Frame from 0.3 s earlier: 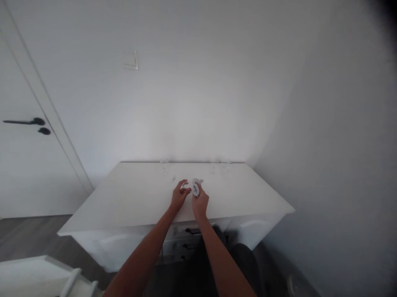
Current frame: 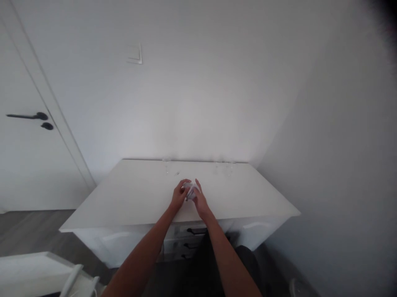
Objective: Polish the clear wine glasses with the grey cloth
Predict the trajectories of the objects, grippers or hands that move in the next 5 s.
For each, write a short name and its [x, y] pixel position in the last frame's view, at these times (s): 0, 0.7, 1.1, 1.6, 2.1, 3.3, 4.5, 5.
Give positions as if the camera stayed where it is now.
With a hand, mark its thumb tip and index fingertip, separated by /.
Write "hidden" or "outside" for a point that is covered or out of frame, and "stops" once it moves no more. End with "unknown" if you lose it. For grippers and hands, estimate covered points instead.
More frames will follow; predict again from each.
grey cloth: [192, 192] [197, 180] [194, 174] [195, 173] [199, 173] stops
clear wine glass: [185, 186] [192, 178] [187, 173] [187, 173] [191, 173] [189, 174] [196, 171] [199, 173]
left hand: [190, 187]/[190, 183] [195, 179]/[195, 173] [188, 172]/[190, 169] [192, 173]/[190, 169] [196, 174]/[193, 170] [194, 174]/[190, 170] [199, 176]/[196, 183] [199, 177]/[197, 185]
right hand: [192, 189]/[193, 180] [200, 174]/[200, 170] [193, 176]/[191, 172] [195, 174]/[193, 170] [199, 169]/[198, 167] [203, 168]/[204, 169] [203, 170]/[200, 166] [204, 167]/[196, 170]

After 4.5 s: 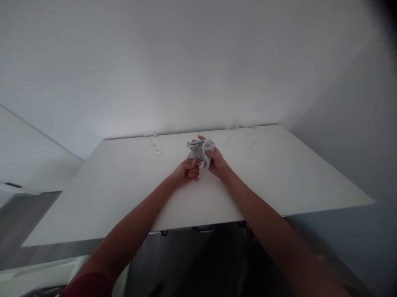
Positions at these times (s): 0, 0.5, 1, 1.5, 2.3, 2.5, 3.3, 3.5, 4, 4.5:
grey cloth: [202, 152] [204, 155] [202, 153] [196, 153] [206, 156] [198, 172] [202, 155] [202, 159] [202, 167] [210, 155]
clear wine glass: [195, 151] [200, 153] [196, 151] [195, 149] [212, 143] [191, 155] [173, 152] [180, 157] [180, 159] [177, 155]
left hand: [199, 161]/[197, 169] [200, 161]/[198, 171] [202, 162]/[200, 171] [195, 156]/[193, 166] [183, 149]/[184, 148] [184, 154]/[193, 148] [181, 151]/[173, 144] [190, 168]/[183, 153] [190, 173]/[182, 156] [189, 162]/[178, 149]
right hand: [205, 150]/[200, 142] [206, 145]/[196, 149] [196, 151]/[193, 152] [204, 146]/[193, 150] [202, 145]/[204, 151] [188, 162]/[188, 168] [207, 142]/[201, 147] unknown

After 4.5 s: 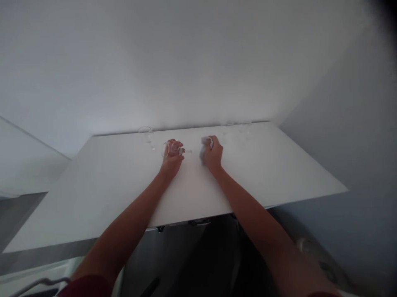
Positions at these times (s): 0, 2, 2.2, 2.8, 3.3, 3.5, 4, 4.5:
grey cloth: [205, 150] [167, 153] [181, 143] [184, 152] [177, 146] [176, 149] [178, 147] [179, 147]
clear wine glass: [173, 150] [230, 135] stops
clear wine glass: [147, 135] [151, 134] [171, 134] [171, 147] [168, 146] [168, 146] [171, 143] [173, 144]
right hand: [206, 138]/[202, 141] [151, 138]/[154, 135] [171, 135]/[174, 138] [186, 146]/[190, 141] [176, 154]/[174, 143] [175, 155]/[175, 144] [177, 155]/[180, 145] [177, 154]/[179, 143]

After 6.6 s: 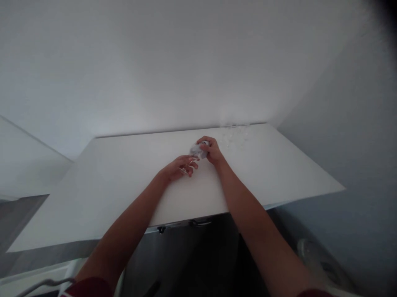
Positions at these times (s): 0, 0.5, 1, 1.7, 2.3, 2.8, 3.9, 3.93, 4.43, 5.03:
grey cloth: [199, 151] [192, 144] [185, 145] [189, 146] [192, 146] [192, 148] [188, 151] [188, 151] stops
clear wine glass: [195, 154] [180, 140] [172, 141] [186, 142] [191, 145] stops
left hand: [193, 158]/[197, 159] [187, 149]/[181, 144] [182, 147]/[172, 142] [188, 150]/[187, 158] [197, 160]/[189, 163] [196, 163]/[188, 164] [195, 162]/[192, 157] [196, 163]/[192, 159] [196, 162]/[189, 162] [195, 160]/[186, 163]
right hand: [200, 145]/[199, 142] [198, 136]/[192, 135] [192, 140]/[190, 142] [194, 141]/[192, 138] [195, 135]/[194, 139] [192, 138]/[191, 141] [186, 145]/[187, 139] [187, 144]/[188, 137] [188, 143]/[189, 134] [190, 138]/[189, 141]

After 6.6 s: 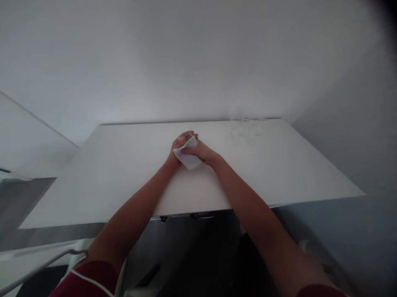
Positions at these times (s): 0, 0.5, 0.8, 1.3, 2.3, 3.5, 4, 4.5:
grey cloth: [189, 154] [189, 157] [185, 158] [197, 136] [193, 142] [202, 146] [258, 154] [254, 153]
clear wine glass: [185, 142] [182, 143] [176, 145] [173, 139] [176, 140] [208, 129] [273, 137] [264, 136]
left hand: [185, 135]/[190, 133] [185, 138]/[185, 136] [177, 133]/[178, 137] [165, 131]/[168, 134] [166, 129]/[175, 136] [185, 134]/[180, 150] [197, 148]/[186, 157] [196, 144]/[184, 152]
right hand: [182, 150]/[182, 145] [181, 158]/[180, 154] [182, 155]/[181, 152] [199, 134]/[197, 130] [191, 134]/[197, 133] [198, 140]/[203, 146] [258, 144]/[261, 153] [254, 147]/[255, 149]

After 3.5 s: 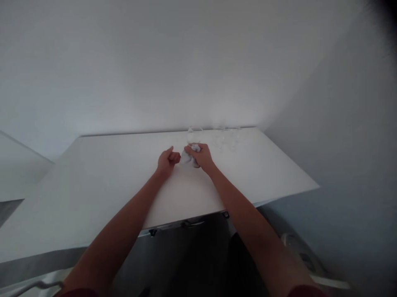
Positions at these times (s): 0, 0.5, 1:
grey cloth: [190, 154] [239, 159] [236, 159]
clear wine glass: [195, 139] [249, 144] [243, 144]
left hand: [173, 144]/[169, 159] [185, 157]/[175, 166] [184, 153]/[173, 161]
right hand: [186, 149]/[191, 155] [238, 151]/[241, 158] [236, 153]/[237, 155]

